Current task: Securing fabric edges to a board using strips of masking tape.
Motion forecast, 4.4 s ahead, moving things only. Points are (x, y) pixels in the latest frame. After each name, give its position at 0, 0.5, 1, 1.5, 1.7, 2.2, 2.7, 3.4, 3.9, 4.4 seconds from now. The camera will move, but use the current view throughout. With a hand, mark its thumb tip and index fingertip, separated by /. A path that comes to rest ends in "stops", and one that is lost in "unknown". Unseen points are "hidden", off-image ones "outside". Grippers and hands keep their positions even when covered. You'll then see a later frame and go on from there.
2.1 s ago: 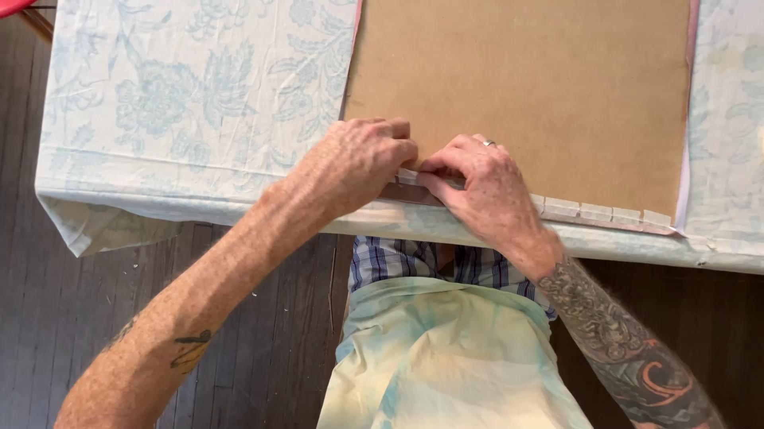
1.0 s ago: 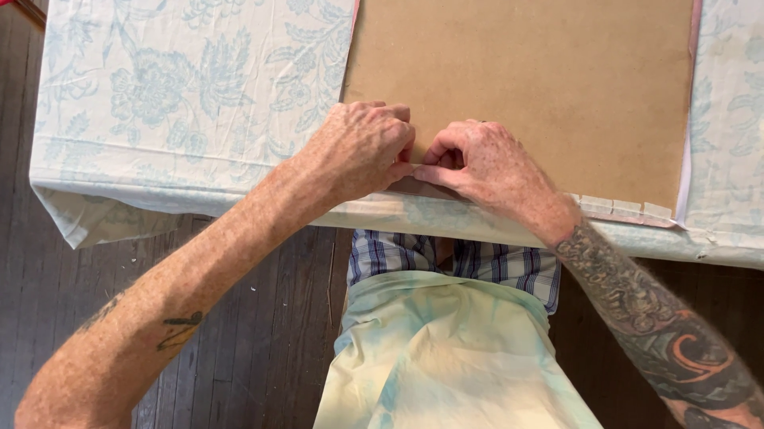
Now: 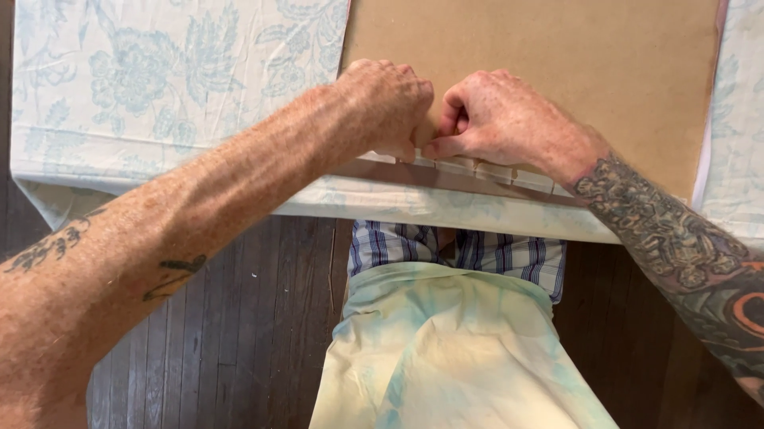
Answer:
brown board wrapped in fabric: (531, 66) (531, 66) (531, 66) (531, 66) (531, 66) (531, 66) (531, 66) outside outside outside
left hand: (411, 157)/(395, 133) (401, 164)/(379, 124) (407, 145)/(381, 92) (465, 228)/(474, 170) (466, 228)/(474, 167) (475, 238)/(485, 171) (463, 260)/(462, 217) (370, 123)/(318, 72) (342, 102)/(327, 109) (325, 118)/(321, 118)
right hand: (431, 158)/(450, 147) (437, 157)/(447, 149) (543, 149)/(545, 137) (501, 251)/(512, 204) (460, 241)/(500, 175) (495, 248)/(535, 179) outside (680, 180)/(705, 129) (697, 182)/(711, 141) (665, 179)/(670, 177)

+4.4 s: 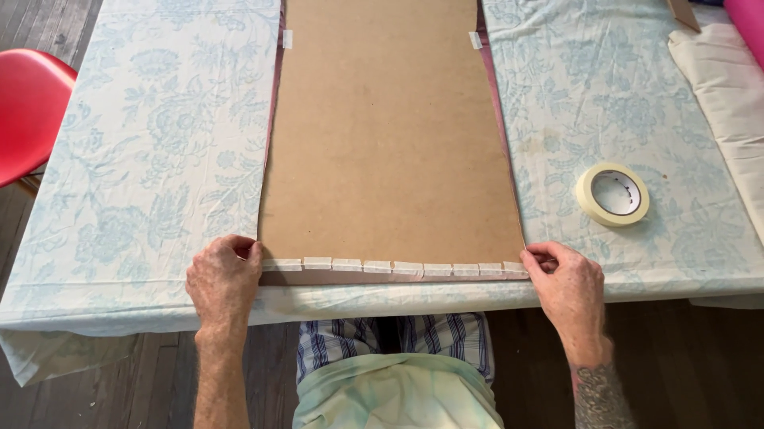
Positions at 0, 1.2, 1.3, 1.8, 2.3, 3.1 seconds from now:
brown board wrapped in fabric: (384, 125) (384, 157) (383, 155) (385, 153) (382, 134) (348, 142)
left hand: (256, 249)/(253, 249) (247, 280)/(238, 286) (247, 282)/(238, 288) (252, 284)/(248, 281) (252, 281)/(252, 281) (169, 298)/(153, 294)
right hand: (519, 255)/(525, 253) (525, 283)/(535, 272) (529, 280)/(532, 276) (529, 274)/(533, 275) (533, 277)/(536, 277) (456, 355)/(457, 353)

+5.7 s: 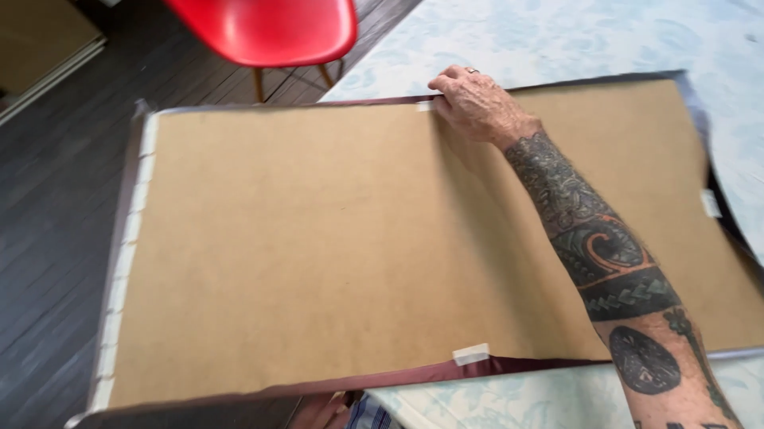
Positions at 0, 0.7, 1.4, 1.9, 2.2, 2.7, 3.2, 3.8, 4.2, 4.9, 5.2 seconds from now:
brown board wrapped in fabric: (418, 238) (444, 226) (450, 226) (414, 226) (405, 218) (385, 200) (418, 190) (421, 186) (409, 181) (407, 202) (407, 195)
right hand: (434, 102)/(431, 95) (466, 84)/(470, 90) (480, 83)/(483, 91) (476, 105)/(474, 113) (491, 118)/(484, 129) (481, 119)/(480, 125) (521, 124)/(522, 119) (517, 127)/(521, 126) (541, 265)/(563, 252) (580, 361)/(590, 351) (584, 369)/(583, 367)

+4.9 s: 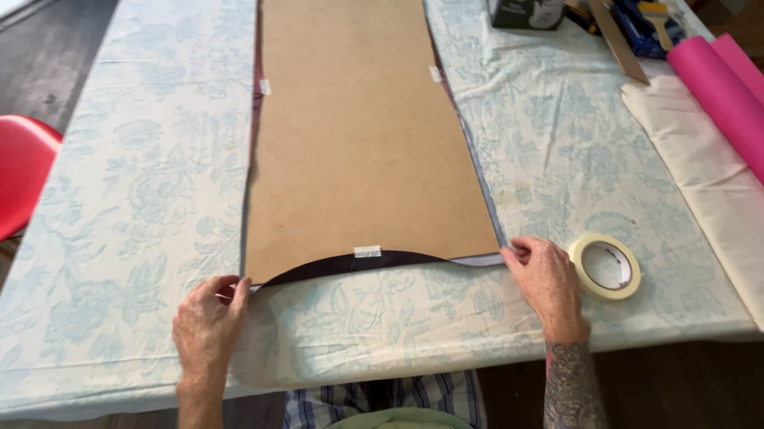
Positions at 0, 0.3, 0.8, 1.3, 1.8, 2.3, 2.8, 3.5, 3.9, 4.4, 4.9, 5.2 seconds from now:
brown board wrapped in fabric: (358, 125) (358, 119) (357, 119) (359, 120) (361, 122) (357, 125) (359, 153) (360, 195) (361, 196) (367, 217) (371, 224) (363, 229)
left hand: (248, 280)/(240, 283) (247, 284)/(245, 288) (250, 283)/(249, 287) (250, 285)/(248, 280) (249, 280)/(247, 282) (235, 289)/(237, 290) (223, 342)/(222, 342) (232, 343)/(228, 348) (219, 343)/(217, 349) (226, 346)/(222, 344) (222, 374)/(240, 349) (230, 377)/(232, 361)
right hand: (500, 249)/(508, 245) (503, 258)/(502, 258) (505, 256)/(505, 259) (501, 250)/(503, 248) (495, 252)/(503, 244) (497, 260)/(496, 259) (505, 315)/(504, 308) (508, 311)/(511, 303) (517, 307)/(519, 305) (522, 308)/(524, 303) (537, 328)/(520, 319) (528, 335)/(515, 316)

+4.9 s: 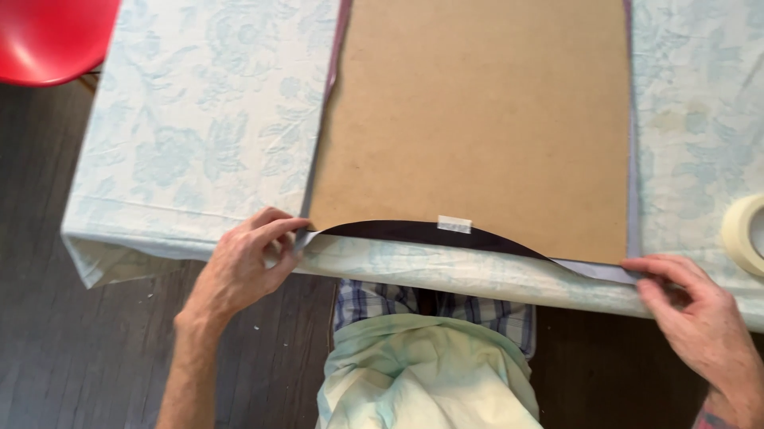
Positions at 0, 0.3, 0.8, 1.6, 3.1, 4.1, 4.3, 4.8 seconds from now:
left hand: (295, 246)/(313, 227) (300, 250)/(303, 236) (283, 239)/(284, 229) (306, 237)/(306, 229) (505, 246)/(504, 238) (512, 238)/(506, 234) (506, 233)/(502, 233) (355, 236)/(339, 211)
right hand: (646, 283)/(627, 268) (633, 288)/(624, 265) (635, 278)/(634, 269) (622, 273)/(623, 264) (623, 257)/(620, 256) (599, 256)/(601, 252) (604, 253)/(606, 254) (602, 256)/(604, 259)

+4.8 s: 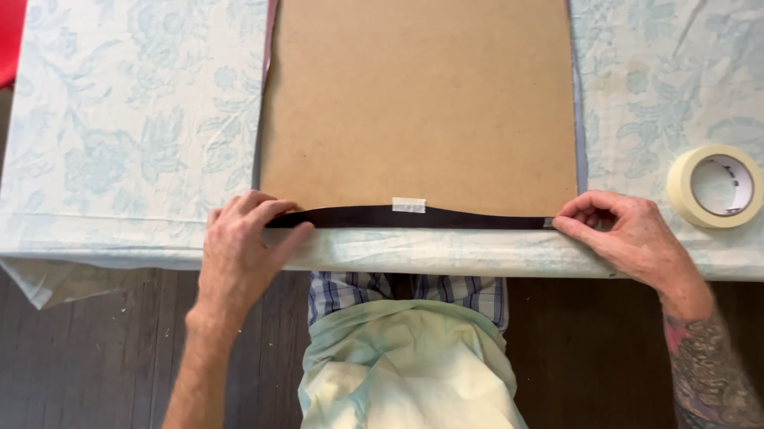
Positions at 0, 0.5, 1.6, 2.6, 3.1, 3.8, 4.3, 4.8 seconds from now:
left hand: (313, 229)/(295, 206) (287, 218)/(281, 222) (364, 213)/(363, 208) (388, 210)/(392, 191) (388, 211)/(394, 192) (386, 210)/(395, 193) (392, 209)/(394, 204) (394, 207)/(392, 205)
right hand: (558, 225)/(561, 227) (556, 224)/(560, 225) (472, 215)/(487, 223) (423, 200)/(425, 193) (423, 201)/(424, 199) (419, 206)/(422, 202) (418, 206)/(419, 202) (414, 208)/(416, 208)

